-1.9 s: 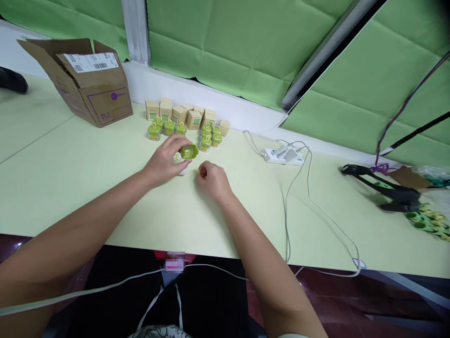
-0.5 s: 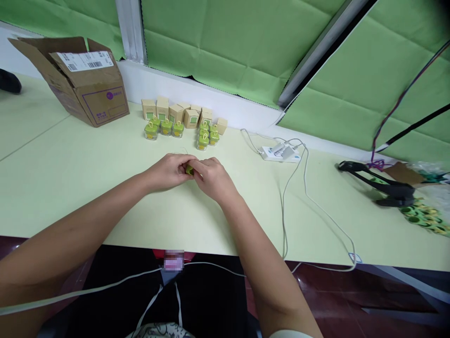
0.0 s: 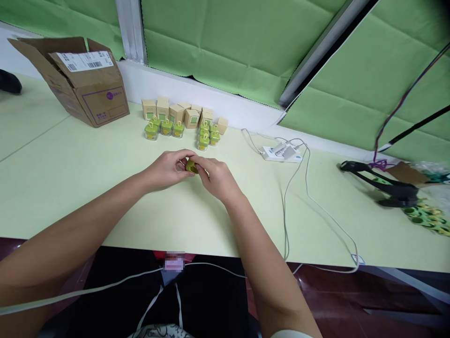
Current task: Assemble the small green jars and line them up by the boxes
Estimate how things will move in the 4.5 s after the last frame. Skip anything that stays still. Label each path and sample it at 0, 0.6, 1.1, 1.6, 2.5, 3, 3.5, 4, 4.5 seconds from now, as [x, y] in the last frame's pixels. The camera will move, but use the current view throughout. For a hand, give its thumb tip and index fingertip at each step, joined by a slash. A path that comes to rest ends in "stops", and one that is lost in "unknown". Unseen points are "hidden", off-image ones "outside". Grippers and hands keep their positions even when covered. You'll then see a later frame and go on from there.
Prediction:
green jar lid: [192, 166] [195, 164] [197, 165] [196, 163] [182, 140] [188, 157] [190, 153] stops
yellow ring-topped stem: [183, 163] hidden hidden [182, 163] hidden hidden [179, 156] [181, 154] [182, 153]
left hand: [193, 174]/[198, 163] [195, 175]/[201, 160] [196, 175]/[202, 161] [195, 171]/[198, 155] [183, 144]/[179, 140] [189, 166]/[193, 149] [195, 165]/[192, 147] [195, 161]/[192, 147] [194, 158]/[193, 147]
right hand: [199, 167]/[187, 163] [195, 164]/[195, 162] [193, 165]/[192, 163] [202, 151]/[195, 156] [196, 157]/[201, 149] [200, 154]/[204, 148] [198, 156]/[200, 152] [195, 158]/[199, 151] [193, 159]/[198, 150]

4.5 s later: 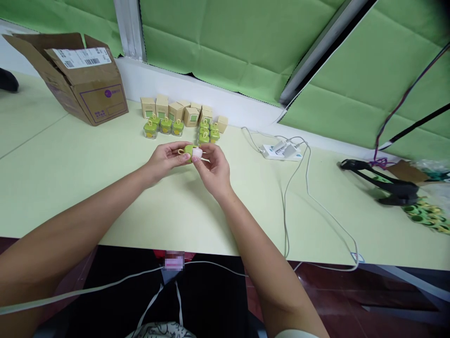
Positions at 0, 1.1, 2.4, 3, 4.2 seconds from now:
green jar lid: [189, 150] [189, 152] [186, 153] [187, 154] [179, 148]
yellow ring-topped stem: [181, 151] [181, 152] [177, 152] [179, 154] [174, 145]
left hand: [193, 157]/[193, 145] [194, 157]/[195, 146] [192, 156]/[191, 151] [194, 157]/[193, 153] [188, 155]/[182, 143]
right hand: [192, 157]/[198, 148] [190, 161]/[200, 152] [178, 243]/[172, 240] [177, 251]/[172, 248] [178, 168]/[184, 155]

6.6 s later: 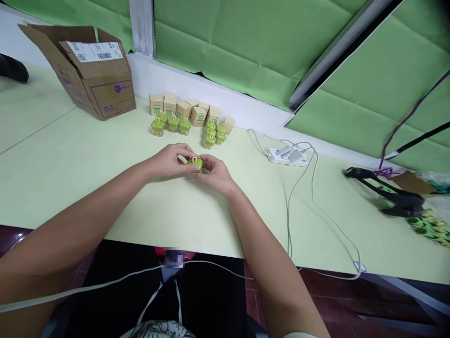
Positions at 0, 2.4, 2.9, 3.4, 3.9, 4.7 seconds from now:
green jar lid: [195, 163] [220, 141] stops
green jar lid: [157, 125] [161, 127] [188, 162] [212, 156] [201, 153] [201, 152]
pale pink round insert: hidden hidden hidden [206, 157] [195, 154] [192, 156]
clear jar base: [195, 171] [220, 146] stops
clear jar base: [157, 131] [162, 135] [184, 163] [176, 146] hidden hidden
yellow ring-topped stem: [194, 160] [221, 137] stops
yellow ring-topped stem: [157, 120] [160, 122] [194, 160] [218, 155] [206, 152] hidden
left hand: [199, 169]/[200, 162] [163, 140]/[160, 125] [195, 172]/[194, 163] [181, 151]/[180, 134] [198, 161]/[204, 147] [195, 161]/[204, 151]
right hand: [190, 177]/[192, 161] [161, 134]/[164, 126] [194, 158]/[194, 159] [215, 149]/[216, 154] [202, 151]/[203, 148] [195, 150]/[196, 145]

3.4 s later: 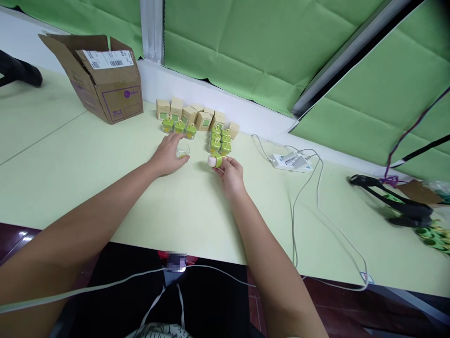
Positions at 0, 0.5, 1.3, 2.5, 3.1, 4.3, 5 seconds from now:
green jar lid: [219, 161] [209, 158] [209, 158] [220, 159] [217, 160] [207, 160] [204, 160]
pale pink round insert: [212, 161] [201, 158] [199, 161] [194, 160] [192, 162] hidden hidden
yellow ring-topped stem: [225, 161] [214, 158] hidden hidden hidden hidden hidden
left hand: [188, 155]/[186, 139] [204, 166]/[210, 152] [201, 166]/[210, 157] [196, 165]/[198, 159] [192, 165]/[195, 160] [201, 167]/[205, 167] [202, 163]/[201, 164]
right hand: [221, 154]/[222, 159] [209, 156]/[209, 153] [202, 156]/[203, 150] [220, 149]/[223, 152] [215, 150]/[217, 152] [207, 157]/[204, 158] [208, 155]/[208, 162]

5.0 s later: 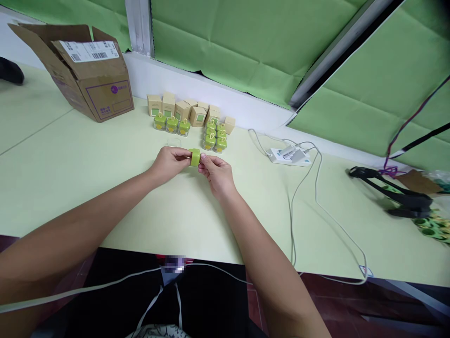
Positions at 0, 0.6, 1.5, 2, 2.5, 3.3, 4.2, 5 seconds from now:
green jar lid: [195, 158] [199, 157] [204, 153] [212, 159] [202, 169] stops
yellow ring-topped stem: hidden hidden hidden hidden [189, 168] [190, 164] [216, 157] [208, 164]
left hand: [194, 160]/[194, 161] [196, 162]/[193, 166] [196, 159]/[194, 161] [187, 168]/[188, 169] [189, 162]/[191, 164] [189, 159]/[191, 160] [194, 163]/[198, 162] [195, 176]/[201, 164]
right hand: [200, 152]/[201, 159] [193, 155]/[196, 153] [199, 153]/[199, 149] [206, 152]/[204, 158] [210, 160]/[205, 161] [191, 171]/[185, 172] [216, 156]/[214, 157] [209, 158]/[210, 158]

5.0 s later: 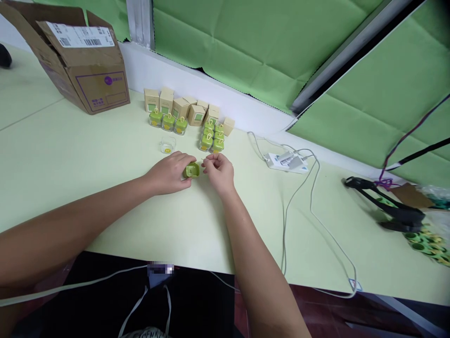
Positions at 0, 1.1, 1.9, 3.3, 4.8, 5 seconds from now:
green jar lid: [192, 170] [186, 167] [186, 162] [193, 165] [183, 147] [180, 144]
pale pink round insert: hidden hidden hidden hidden [186, 162] [199, 157]
yellow ring-topped stem: [202, 166] hidden [198, 166] hidden hidden [178, 146]
left hand: [188, 177]/[195, 165] [185, 172]/[197, 163] [186, 169]/[199, 160] [189, 173]/[201, 160] [190, 152]/[184, 140] [188, 154]/[183, 137]
right hand: [204, 160]/[205, 160] [191, 167]/[185, 164] [191, 162]/[185, 161] [190, 162]/[192, 161] [183, 167]/[187, 161] [193, 157]/[199, 159]

